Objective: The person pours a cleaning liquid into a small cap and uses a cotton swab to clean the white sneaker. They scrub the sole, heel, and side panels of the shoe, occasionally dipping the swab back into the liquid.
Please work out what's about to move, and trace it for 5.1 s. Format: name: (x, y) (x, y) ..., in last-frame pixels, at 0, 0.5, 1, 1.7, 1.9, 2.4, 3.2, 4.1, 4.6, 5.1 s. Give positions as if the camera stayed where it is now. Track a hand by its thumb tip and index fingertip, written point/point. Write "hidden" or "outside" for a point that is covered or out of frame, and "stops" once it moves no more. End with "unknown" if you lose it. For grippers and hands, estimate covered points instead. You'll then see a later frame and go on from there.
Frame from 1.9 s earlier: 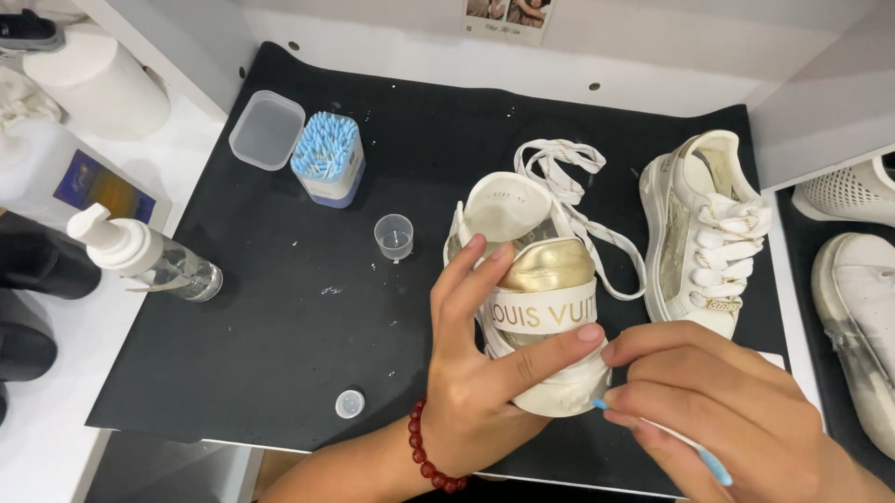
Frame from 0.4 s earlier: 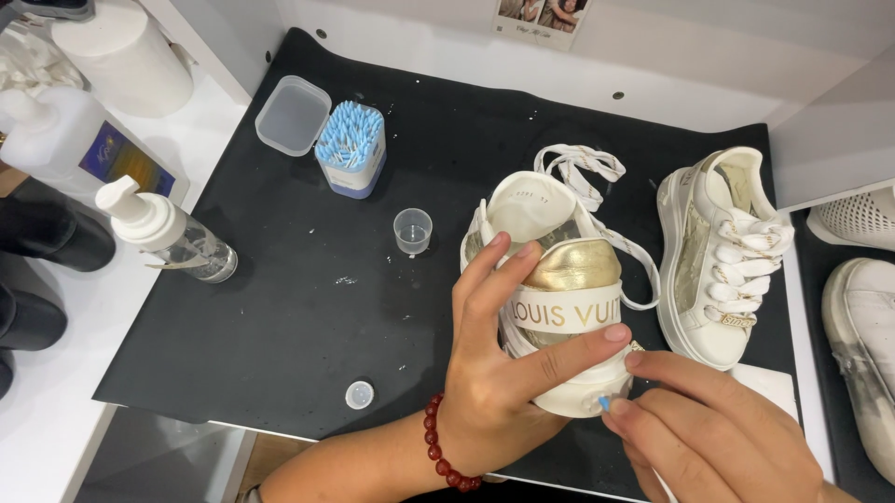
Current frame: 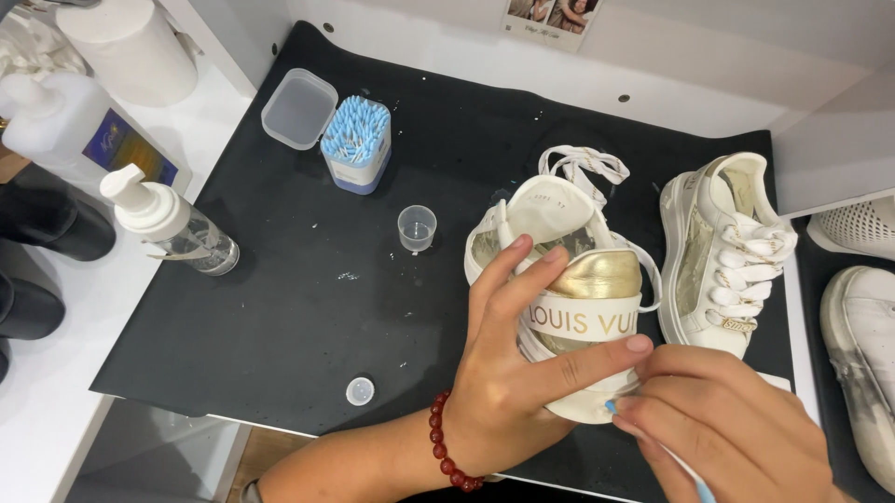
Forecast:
blue-tipped cotton swab: (664, 450) (665, 450) (709, 424) (693, 452) (686, 449) (692, 451) (668, 455) (687, 442) stops
left hand: (623, 383)/(641, 347) (622, 388)/(643, 351) (609, 378)/(620, 346) (623, 383)/(621, 351) (621, 383)/(620, 351) (624, 388)/(621, 360) (628, 387)/(626, 365) (620, 387)/(619, 360) stops
right hand: (622, 414)/(635, 399) (623, 413)/(635, 397) (647, 402)/(658, 382) (631, 407)/(643, 388) (639, 412)/(643, 393) (642, 414)/(648, 393) (627, 414)/(640, 397) (634, 411)/(644, 388) (635, 416)/(642, 390) (637, 409)/(649, 387)

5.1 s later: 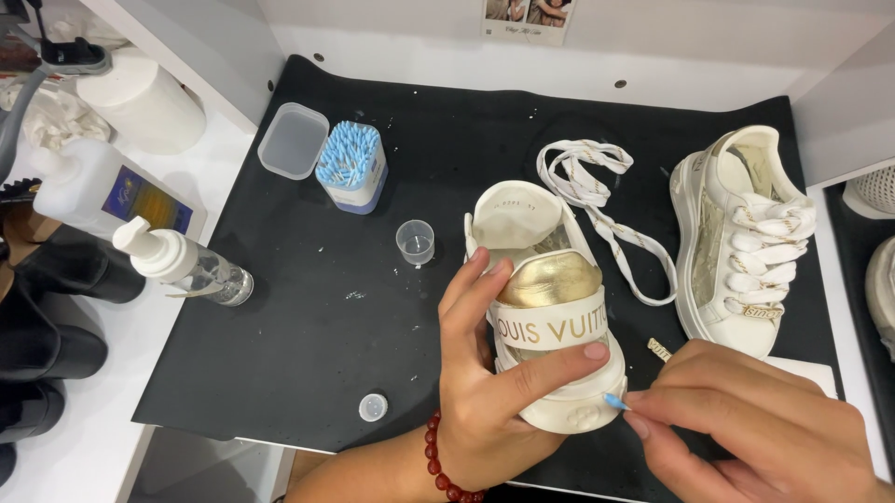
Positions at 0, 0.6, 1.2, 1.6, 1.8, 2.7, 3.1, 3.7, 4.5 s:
blue-tipped cotton swab: (674, 437) (667, 443) (664, 452) (660, 449) (664, 453) (670, 430) (660, 433) (649, 447) (632, 467)
right hand: (628, 408)/(635, 384) (627, 415)/(631, 397) (622, 431)/(629, 411) (624, 432)/(626, 410) (625, 439)/(626, 415) (629, 405)/(632, 388) (622, 406)/(625, 390) (617, 434)/(613, 407) (599, 449)/(610, 424)

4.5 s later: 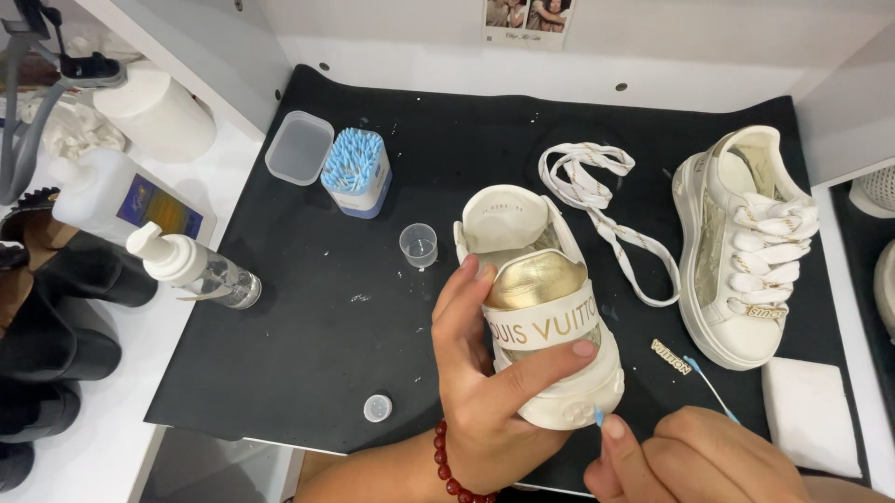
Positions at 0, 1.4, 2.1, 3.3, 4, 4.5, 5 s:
blue-tipped cotton swab: (629, 465) (640, 454) (647, 443) (663, 444) (659, 441) (660, 435) (646, 443)
left hand: (608, 374)/(586, 353) (596, 369)/(574, 347) (603, 378)/(584, 358) (604, 393)/(607, 370) (605, 392)/(609, 372) (594, 387)/(594, 361) (594, 382)/(591, 360)
right hand: (597, 448)/(607, 423) (600, 428)/(609, 405) (609, 431)/(603, 399) (636, 441)/(618, 412) (632, 438)/(615, 408) (626, 440)/(612, 403) (620, 438)/(611, 399)

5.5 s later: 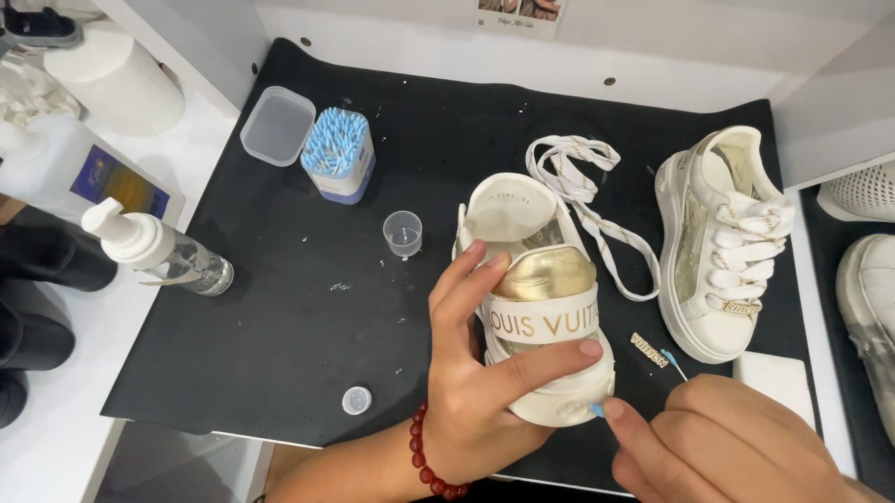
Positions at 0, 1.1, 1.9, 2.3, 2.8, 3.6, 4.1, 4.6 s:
unlaced white sneaker with gold heel tab: (536, 295) (548, 295) (564, 306) (554, 301) (561, 304) (561, 301) (567, 306) (601, 318)
blue-tipped cotton swab: (652, 442) (718, 453) (659, 460) (670, 461) (672, 464) (657, 469) (675, 469) (757, 490)
left hand: (593, 377)/(589, 356) (604, 371)/(588, 321) (621, 382)/(629, 338) (612, 378)/(619, 334) (618, 378)/(620, 331) (602, 373)/(633, 338) (611, 379)/(621, 330) (639, 393)/(676, 364)
right hand: (619, 440)/(615, 401) (676, 430)/(695, 411) (634, 428)/(646, 417) (627, 432)/(638, 421) (630, 432)/(647, 425) (623, 431)/(636, 424) (671, 443)/(687, 435) (732, 454)/(752, 448)

